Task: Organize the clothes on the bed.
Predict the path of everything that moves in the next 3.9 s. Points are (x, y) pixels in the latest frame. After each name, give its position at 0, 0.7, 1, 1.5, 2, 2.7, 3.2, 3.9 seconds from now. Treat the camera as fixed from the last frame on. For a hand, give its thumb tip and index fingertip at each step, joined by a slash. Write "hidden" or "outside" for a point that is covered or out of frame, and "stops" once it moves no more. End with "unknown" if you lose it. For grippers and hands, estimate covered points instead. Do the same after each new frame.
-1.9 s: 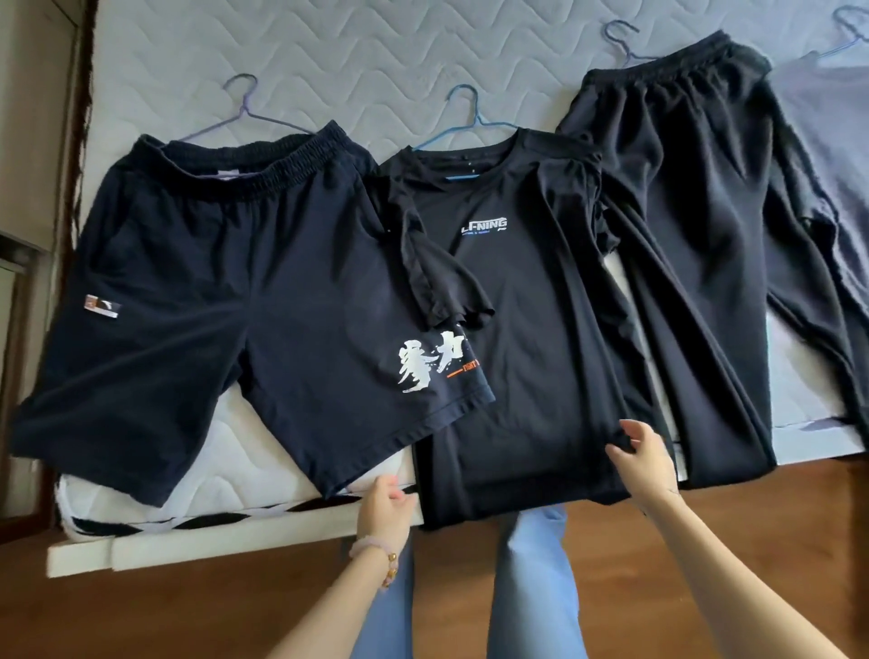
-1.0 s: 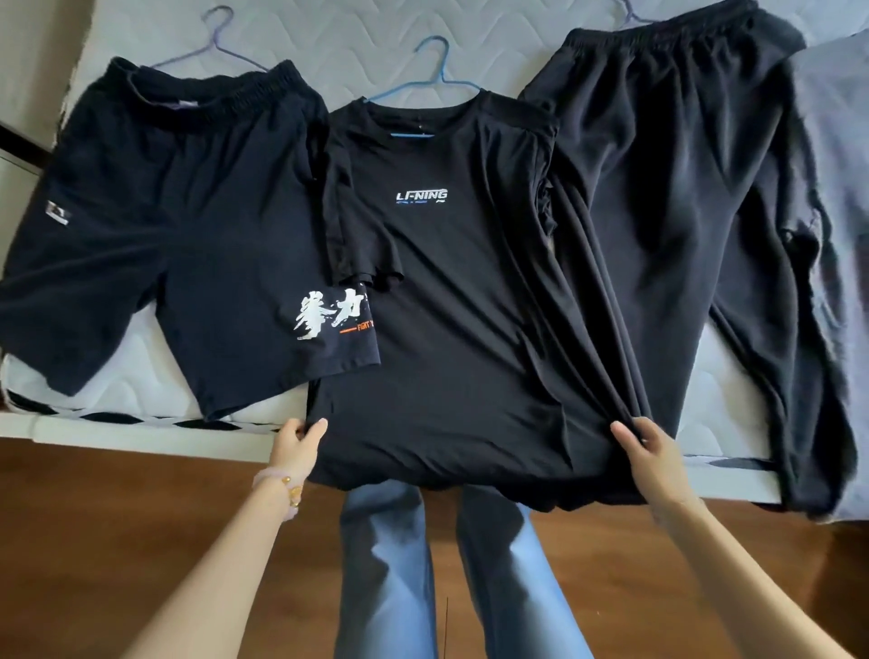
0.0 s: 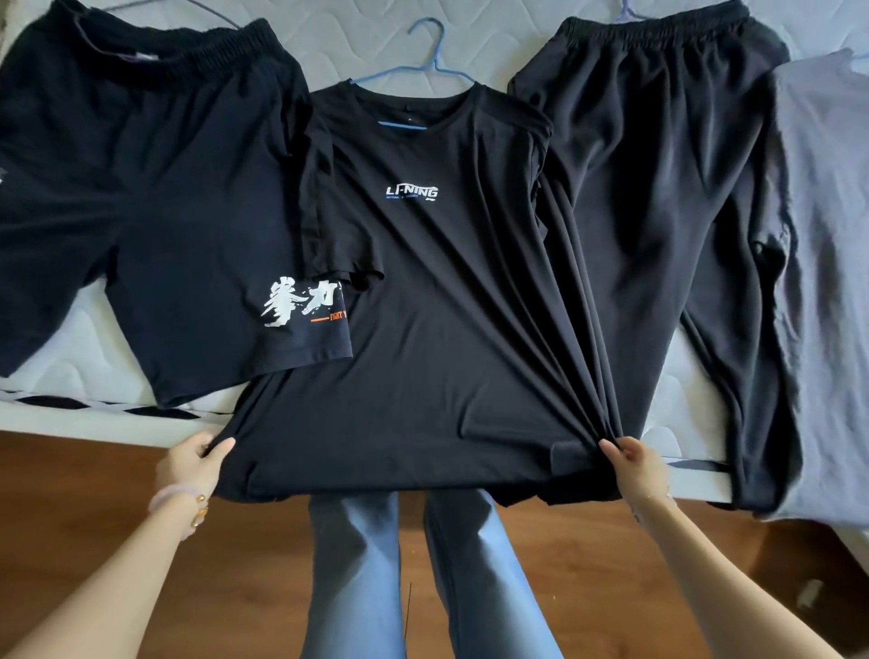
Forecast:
dark printed shorts on a hanger: (143, 204) (143, 204) (143, 204) (143, 204) (143, 204) (141, 219) (140, 226) (133, 173)
left hand: (226, 443)/(214, 466) (319, 221)/(301, 221) (316, 200)/(312, 210) (190, 143)/(191, 149) (225, 240)/(214, 223) (148, 353)/(150, 361) (109, 387)/(106, 392) (96, 305)/(66, 292)
right hand: (603, 443)/(620, 466) (525, 228)/(544, 233) (497, 205)/(510, 222) (562, 198)/(570, 201) (559, 188)/(568, 196) (310, 312)/(311, 314) (247, 362)/(253, 377) (326, 301)/(315, 302)

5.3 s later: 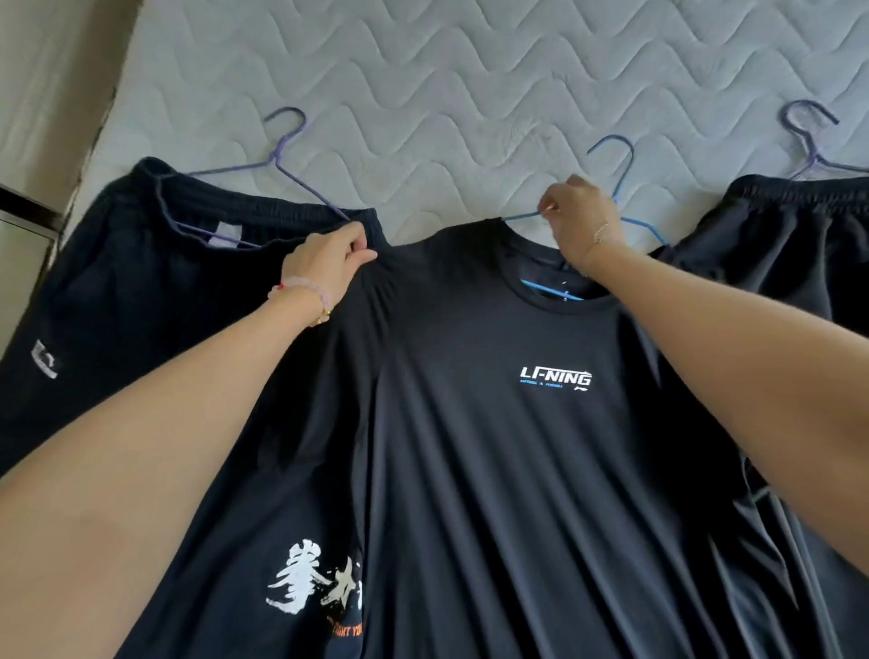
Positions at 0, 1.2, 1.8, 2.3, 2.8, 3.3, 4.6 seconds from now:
black Li-Ning T-shirt on a hanger: (550, 469) (540, 507) (525, 514) (604, 492) (579, 486) (546, 503) (546, 503)
black trousers on a hanger: (808, 299) (808, 299) (808, 299) (808, 299) (808, 299) (808, 299) outside
left hand: (370, 243)/(356, 257) (702, 352)/(683, 305) (659, 357)/(700, 339) (704, 247)/(702, 245) (679, 252)/(696, 243) outside outside
right hand: (558, 212)/(545, 205) (664, 448)/(659, 425) (703, 486)/(725, 445) outside outside outside outside

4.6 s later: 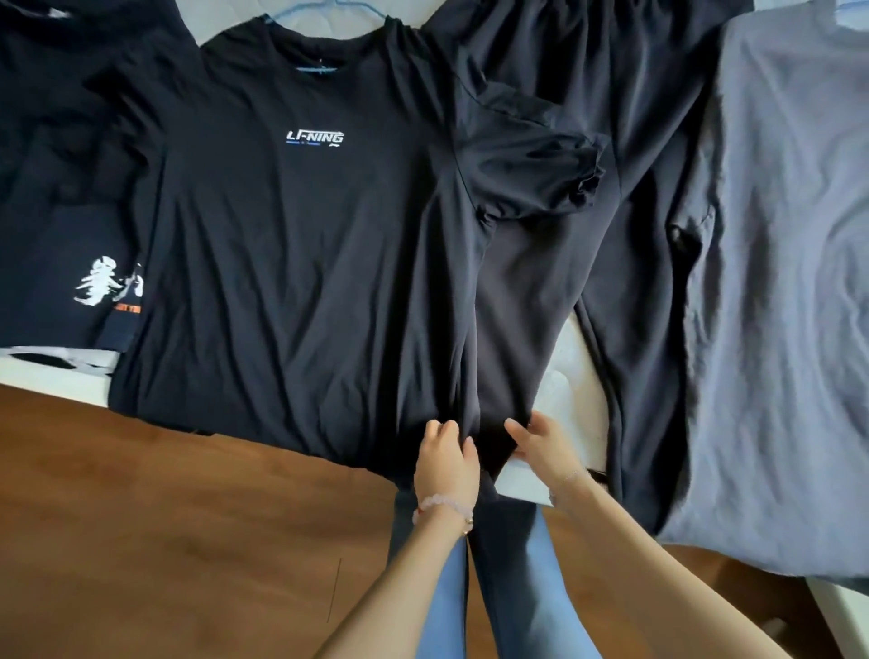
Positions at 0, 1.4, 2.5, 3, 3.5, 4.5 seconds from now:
black trousers on a hanger: (597, 224) (568, 265) (589, 260) (595, 244) stops
grey T-shirt on a hanger: (787, 299) (787, 299) (787, 299) (787, 299) (811, 308) outside
left hand: (465, 429)/(462, 446) (324, 511)/(320, 489) (601, 483)/(597, 504) (663, 499)/(642, 473) (666, 464)/(654, 463) (666, 470)/(661, 493)
right hand: (505, 423)/(495, 424) (526, 558)/(516, 542) (713, 514)/(691, 496) outside outside outside

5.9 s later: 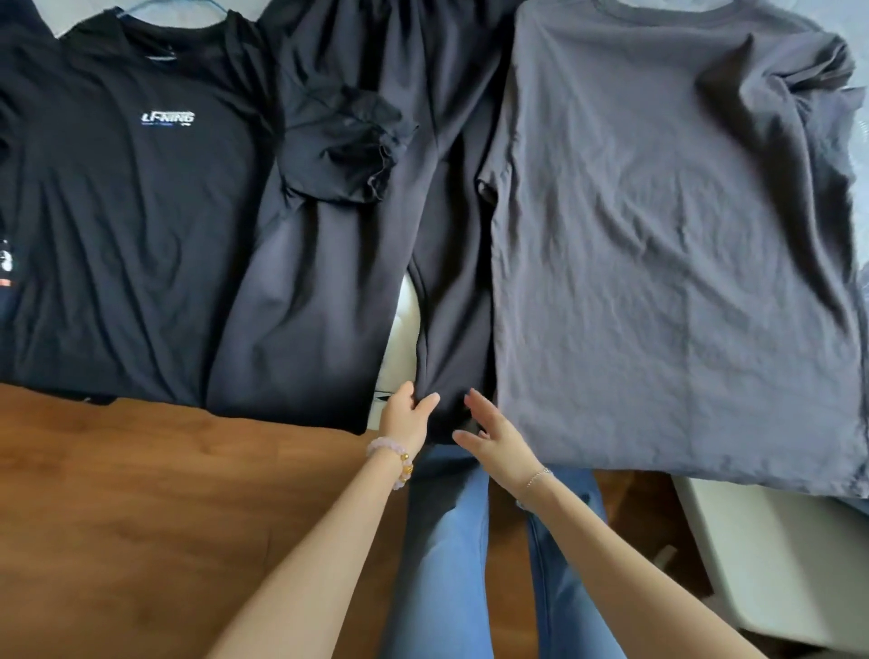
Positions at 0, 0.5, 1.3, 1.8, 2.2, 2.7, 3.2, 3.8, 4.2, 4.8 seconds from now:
black trousers on a hanger: (401, 217) (408, 213) (408, 215) (415, 214) stops
grey T-shirt on a hanger: (672, 245) (679, 243) (737, 237) (729, 239) (729, 239) (729, 239) (736, 246) (722, 259) (676, 257) (697, 258)
left hand: (431, 394)/(411, 398) (421, 394)/(417, 404) (420, 404)/(413, 404) (448, 411)/(452, 412) (468, 439)/(466, 431) (481, 419)/(471, 417) (661, 387)/(664, 391) (551, 404)/(534, 392) (493, 445)/(485, 450) (493, 457)/(477, 456)
right hand: (451, 433)/(467, 389) (568, 383)/(610, 345) (708, 347)/(724, 318) (560, 418)/(580, 438) (604, 434)/(618, 424) (674, 430)/(667, 419) (728, 405)/(734, 420) (648, 458)/(629, 433) (764, 436)/(754, 394) (851, 450)/(854, 453)

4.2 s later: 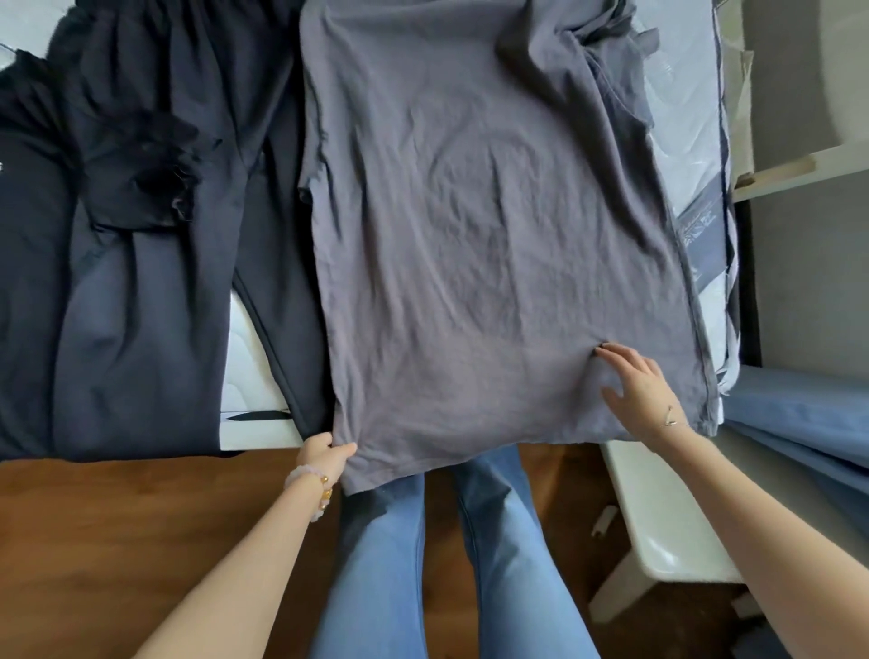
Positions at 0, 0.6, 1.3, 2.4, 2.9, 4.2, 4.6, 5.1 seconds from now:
grey T-shirt on a hanger: (496, 231) (500, 230) (506, 235) (485, 198) (499, 176) (564, 177) (557, 160) (547, 189)
left hand: (355, 446)/(350, 452) (356, 457)/(345, 459) (344, 426)/(325, 409) (308, 142)/(309, 162) (310, 121)/(313, 131) (697, 11)/outside outside outside
right hand: (607, 393)/(598, 353) (695, 392)/(703, 394) (718, 374)/(724, 359) (630, 46)/(623, 69) (694, 12)/(697, 34) (742, 29)/(740, 34) (765, 42)/(738, 70) (765, 107)/(756, 116)

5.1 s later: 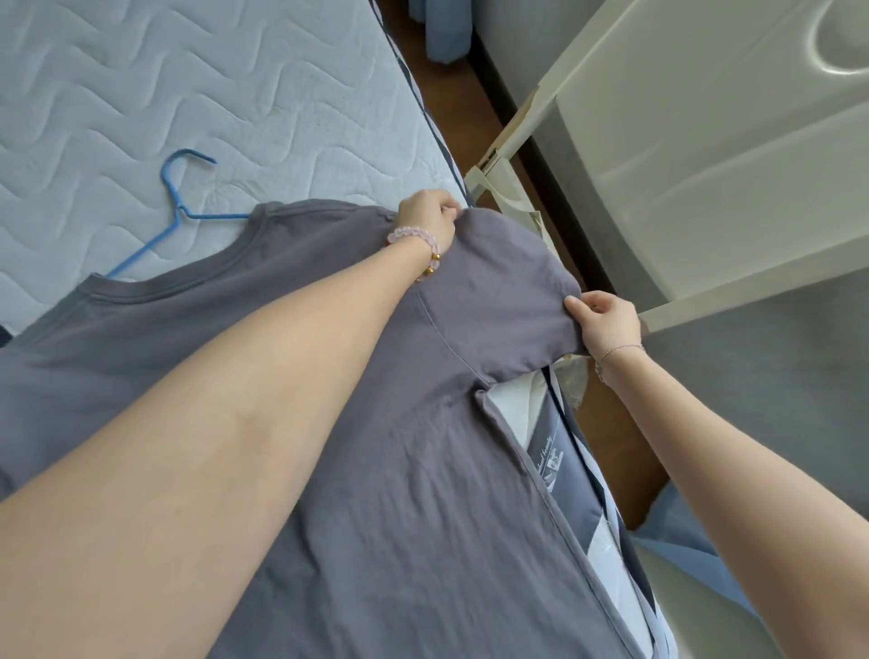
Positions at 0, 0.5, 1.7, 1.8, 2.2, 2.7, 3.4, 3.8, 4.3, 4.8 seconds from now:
grey T-shirt on a hanger: (360, 469) (305, 490) (337, 492) (329, 491) (313, 489) (348, 470) (235, 534) (238, 512) (208, 516) (211, 529)
left hand: (449, 208)/(452, 201) (141, 413)/(159, 390) (224, 576)/(226, 531) (209, 574)/(236, 540) (95, 555)/(132, 519) (155, 441)/(128, 422) outside outside outside outside
right hand: (566, 295)/(563, 301) (492, 355)/(488, 324) (114, 453)/(130, 386) (107, 456)/(109, 381) (151, 385)/(154, 370) (162, 380)/(170, 374) outside outside outside outside

